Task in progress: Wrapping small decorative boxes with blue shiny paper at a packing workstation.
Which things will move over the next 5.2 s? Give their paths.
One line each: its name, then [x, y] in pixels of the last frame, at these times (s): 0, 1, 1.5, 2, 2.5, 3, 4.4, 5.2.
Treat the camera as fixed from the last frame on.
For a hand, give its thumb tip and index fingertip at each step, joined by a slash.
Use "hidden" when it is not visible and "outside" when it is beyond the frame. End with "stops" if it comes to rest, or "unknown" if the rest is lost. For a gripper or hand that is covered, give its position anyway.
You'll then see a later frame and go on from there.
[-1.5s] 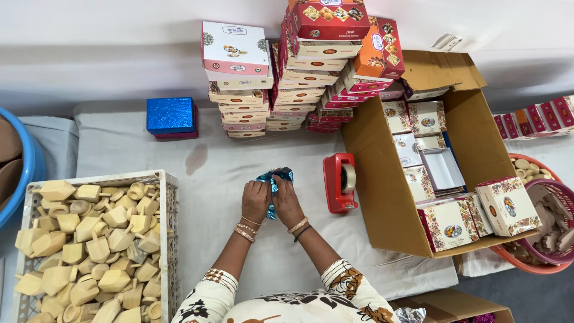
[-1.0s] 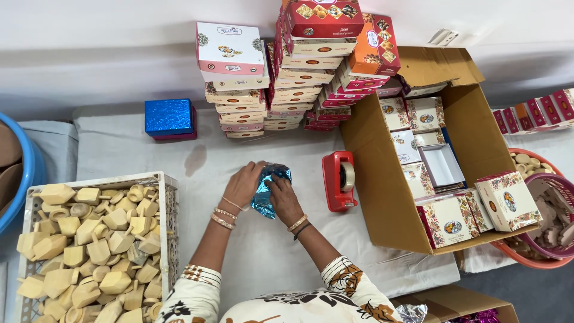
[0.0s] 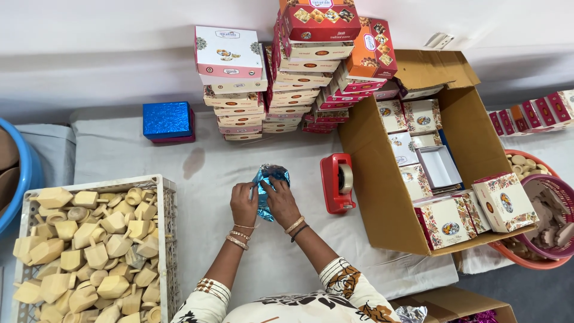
left hand: [255, 188]/[253, 185] [259, 194]/[266, 186] [263, 197]/[267, 188] [266, 203]/[266, 191] [268, 204]/[267, 190] [266, 206]/[268, 189] [267, 206]/[267, 180] [267, 207]/[268, 183]
right hand: [270, 196]/[262, 181] [272, 190]/[270, 175] [272, 191]/[269, 179] [278, 182]/[269, 169] [274, 170]/[274, 167] [281, 185]/[288, 177] [280, 188]/[273, 179] [273, 174]/[271, 169]

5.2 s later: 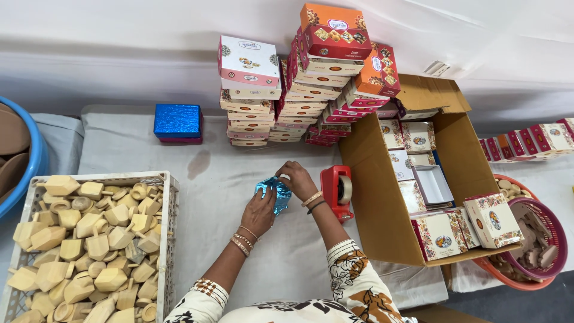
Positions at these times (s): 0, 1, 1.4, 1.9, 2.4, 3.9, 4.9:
right hand: [279, 179]/[277, 175] [276, 177]/[275, 172] [279, 163]/[278, 158] [280, 187]/[283, 181] [283, 186]/[277, 175] [289, 171]/[286, 165] [279, 189]/[284, 176]

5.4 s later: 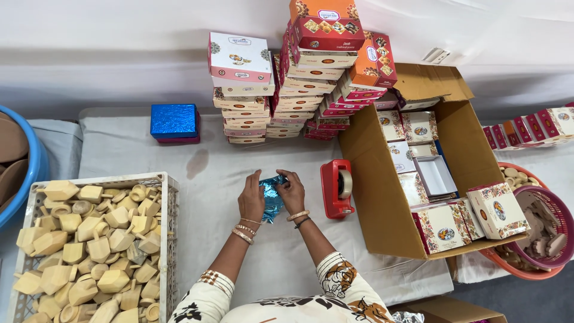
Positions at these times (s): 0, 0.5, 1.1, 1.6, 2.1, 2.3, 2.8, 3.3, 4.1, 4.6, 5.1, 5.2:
left hand: [262, 186]/[259, 170] [265, 184]/[267, 177] [265, 183]/[268, 182] [273, 186]/[270, 177] [266, 186]/[270, 175] [269, 184]/[268, 179] [272, 186]/[269, 176] [267, 185]/[267, 180] [271, 187]/[268, 182] [269, 184]/[269, 181] [268, 194]/[270, 191] [267, 196]/[270, 192]
right hand: [277, 185]/[278, 171] [278, 184]/[276, 178] [278, 185]/[278, 182] [282, 183]/[279, 181] [281, 181]/[280, 177] [280, 181]/[279, 177] [277, 183]/[278, 177] [280, 186]/[279, 177] [276, 185]/[282, 177] [278, 185]/[277, 181] [280, 192]/[280, 190] [280, 193]/[279, 191]

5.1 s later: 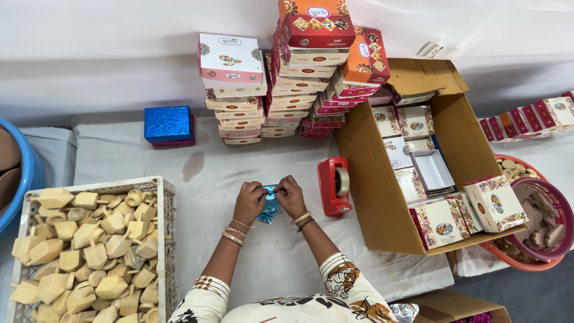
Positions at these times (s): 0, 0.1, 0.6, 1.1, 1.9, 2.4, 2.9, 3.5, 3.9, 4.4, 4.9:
right hand: [277, 191]/[276, 190] [277, 192]/[276, 191] [279, 204]/[274, 192] [282, 202]/[274, 190] [286, 201]/[276, 192] [286, 201]/[273, 189] [287, 201]/[275, 189] [285, 200]/[277, 191] [291, 201]/[293, 191] [355, 222]/[355, 220] [346, 199]/[349, 199]

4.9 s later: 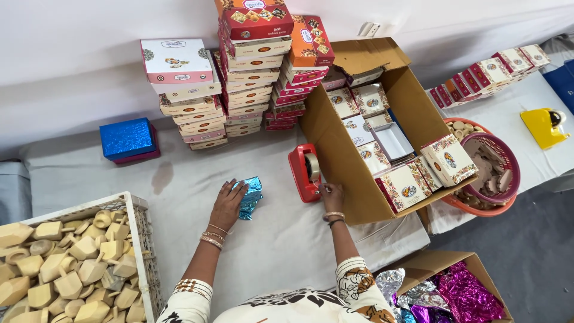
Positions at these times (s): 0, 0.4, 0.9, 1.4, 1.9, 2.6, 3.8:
right hand: [321, 184]/[324, 184] [326, 190]/[324, 189] [323, 196]/[323, 194] [310, 218]/[309, 216] [254, 181]/[255, 182] [254, 187]/[269, 174] [276, 186]/[276, 179]

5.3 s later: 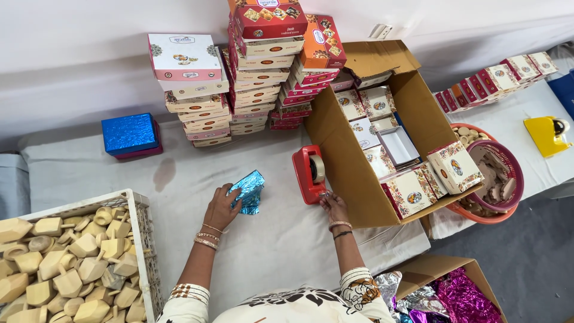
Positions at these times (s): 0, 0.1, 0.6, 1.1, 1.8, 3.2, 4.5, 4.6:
left hand: [240, 200]/[241, 189] [240, 200]/[241, 189] [240, 200]/[241, 188] [241, 200]/[241, 188] [241, 198]/[240, 188] [241, 198]/[246, 180] [250, 209]/[228, 186] [251, 204]/[235, 182]
right hand: [328, 194]/[326, 192] [327, 195]/[327, 194] [327, 199]/[325, 199] [325, 197]/[323, 197] [296, 210]/[295, 209] [248, 185]/[259, 171] [264, 199]/[264, 177] [264, 198]/[262, 176]

